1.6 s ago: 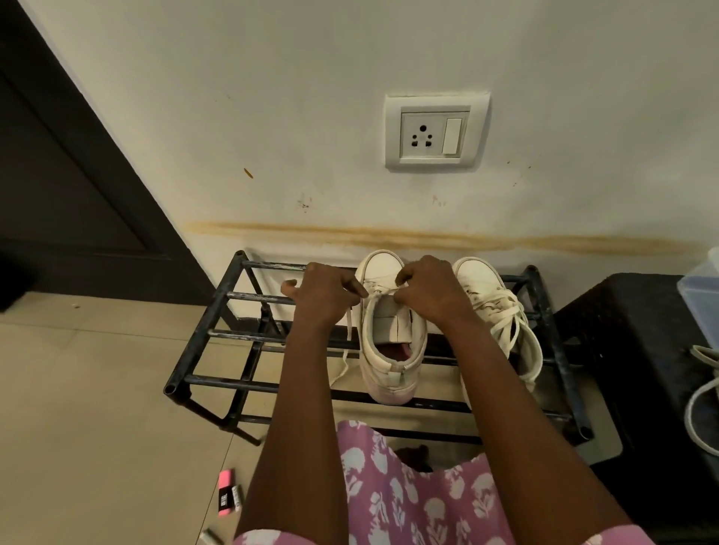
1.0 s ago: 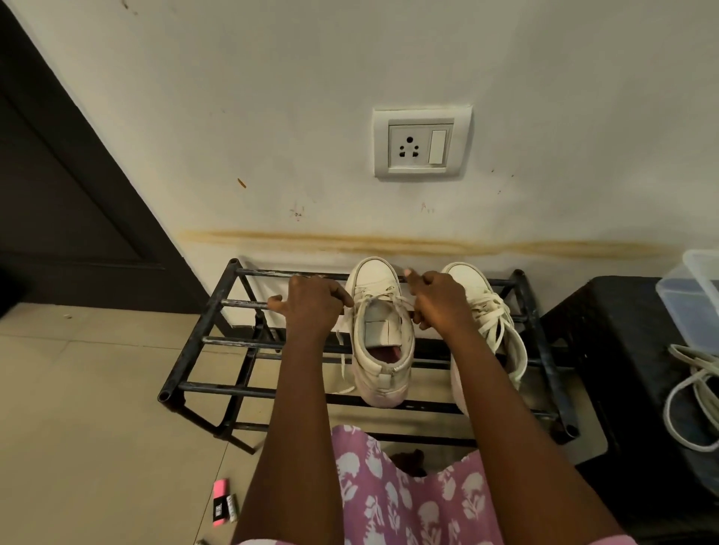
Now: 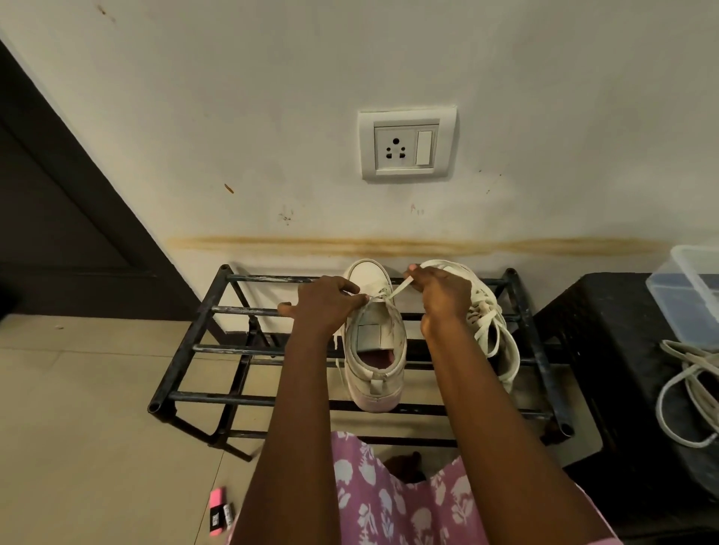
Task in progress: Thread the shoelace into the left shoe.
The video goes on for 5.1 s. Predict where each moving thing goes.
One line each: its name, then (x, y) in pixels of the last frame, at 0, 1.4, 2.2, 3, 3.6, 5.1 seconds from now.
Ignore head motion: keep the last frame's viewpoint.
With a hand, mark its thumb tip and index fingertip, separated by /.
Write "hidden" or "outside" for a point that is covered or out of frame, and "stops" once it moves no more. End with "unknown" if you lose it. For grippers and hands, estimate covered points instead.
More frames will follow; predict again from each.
white flat shoelace: (398, 289) (445, 246) (452, 256) (413, 314) (355, 300) (345, 304)
left hand: (379, 293)/(366, 296) (445, 260)/(452, 268) (440, 290)/(445, 308) (364, 289)/(346, 305) (338, 308)/(342, 311) (325, 299)/(332, 306)
right hand: (405, 269)/(410, 269) (436, 216)/(435, 208) (446, 209)/(445, 208) (426, 238)/(413, 231) (370, 298)/(361, 295) (380, 318)/(374, 276)

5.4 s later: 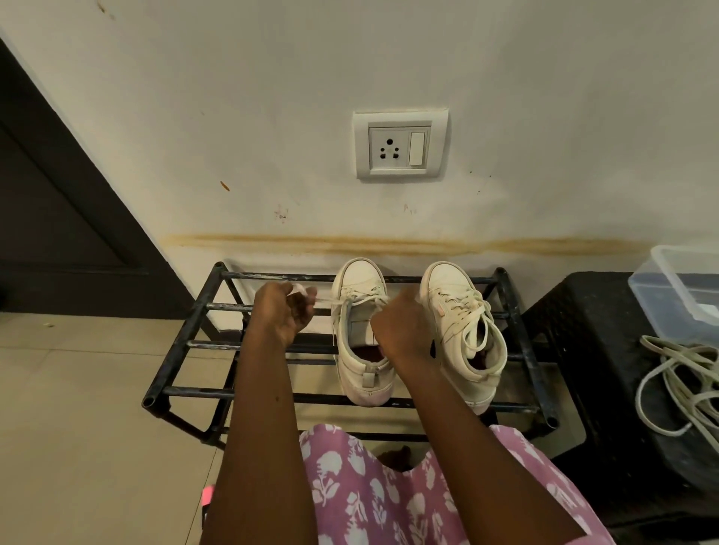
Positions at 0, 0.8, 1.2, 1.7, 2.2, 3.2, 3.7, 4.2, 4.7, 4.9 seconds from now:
white flat shoelace: (324, 302) (351, 299) (322, 298) (297, 310) (350, 299) (347, 298) (344, 299) (340, 307) (340, 299) (336, 288)
left hand: (289, 288)/(301, 285) (341, 302)/(346, 292) (289, 287)/(302, 284) (234, 294)/(236, 277) (338, 303)/(342, 302) (340, 296)/(340, 299) (329, 301)/(336, 304) (327, 297)/(327, 308) (329, 292)/(331, 296) (325, 263)/(328, 265)
right hand: (382, 305)/(403, 292) (386, 306)/(401, 301) (387, 306)/(402, 302) (384, 305)/(404, 302) (382, 275)/(387, 295) (371, 297)/(365, 294) (371, 295)/(367, 291) (366, 300)/(368, 289) (389, 287)/(371, 281) (362, 279)/(356, 267)

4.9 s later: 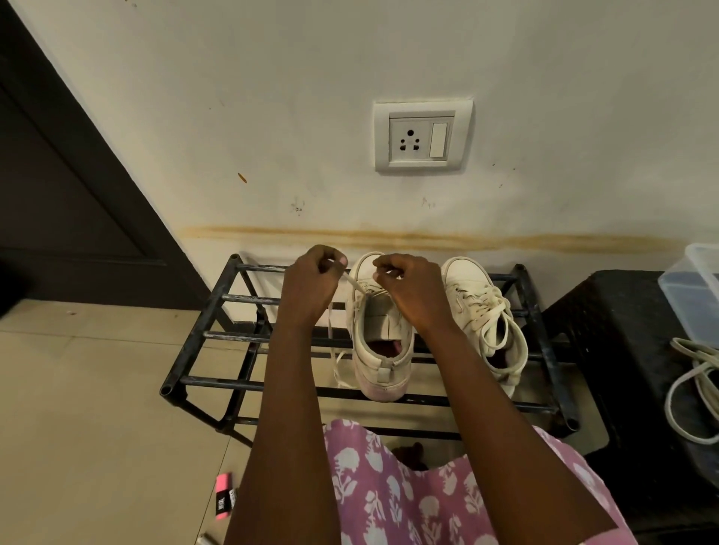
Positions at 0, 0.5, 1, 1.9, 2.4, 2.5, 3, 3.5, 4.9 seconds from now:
white flat shoelace: (353, 282) (369, 261) (415, 233) (423, 249) (399, 219) (394, 216) (388, 254) (382, 277) (399, 291)
left hand: (342, 256)/(345, 258) (370, 267)/(374, 257) (340, 254)/(352, 263) (413, 242)/(415, 221) (341, 223)/(353, 227) (321, 216)/(331, 216) (353, 223)/(356, 212) (386, 260)/(394, 272) (385, 290)/(371, 264)
right hand: (379, 273)/(373, 260) (371, 236)/(370, 227) (450, 205)/(450, 192) (416, 225)/(419, 214) (444, 206)/(448, 202) (445, 209)/(450, 204) (414, 242)/(422, 235) (384, 261)/(387, 256) (411, 302)/(410, 290)

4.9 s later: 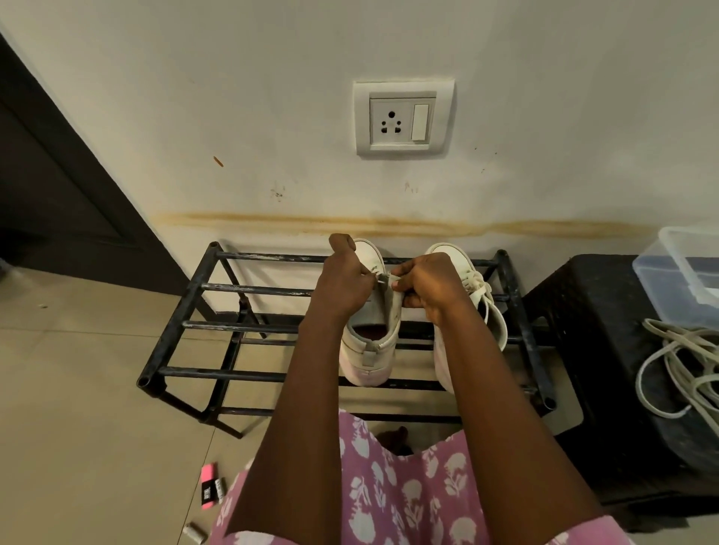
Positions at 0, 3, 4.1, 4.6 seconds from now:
white flat shoelace: (382, 278) (410, 296) (400, 282) (385, 281)
left hand: (367, 276)/(353, 250) (367, 274)/(373, 269) (350, 266)/(352, 270) (340, 288)/(344, 292)
right hand: (394, 288)/(392, 276) (462, 241)/(447, 229) (451, 271)/(447, 265) (394, 285)/(384, 279)

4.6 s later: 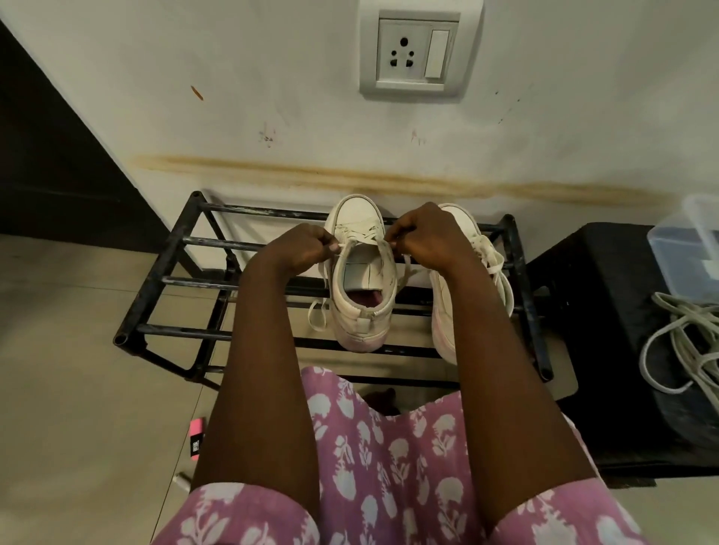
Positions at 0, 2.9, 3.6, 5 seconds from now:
white flat shoelace: (384, 242) (449, 198) (367, 134) (382, 242)
left hand: (335, 247)/(339, 252) (382, 186)/(385, 168) (274, 125)/(285, 123) (375, 241)/(373, 242)
right hand: (394, 246)/(383, 239) (470, 136)/(471, 121) (428, 133)/(435, 124) (396, 258)/(389, 253)

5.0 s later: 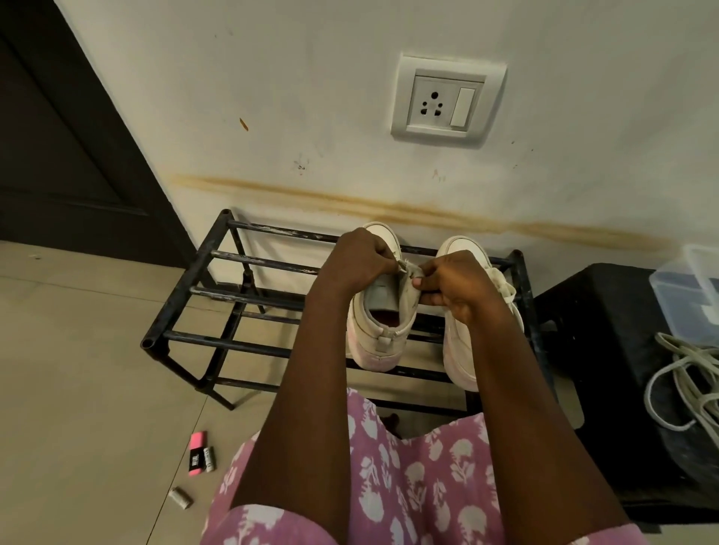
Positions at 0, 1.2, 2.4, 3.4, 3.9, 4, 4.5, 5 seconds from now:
white flat shoelace: (402, 267) (409, 267) (452, 275) (458, 271) (461, 269) (466, 267) (442, 280) (415, 287)
left hand: (396, 266)/(394, 267) (406, 258)/(401, 260) (375, 241)/(373, 243) (354, 240)/(372, 227) (371, 262)/(382, 258) (377, 262)/(385, 258) (394, 268)/(391, 260) (387, 271)/(390, 264)
right hand: (414, 283)/(409, 278) (412, 272)/(409, 271) (572, 188)/(569, 197) unknown

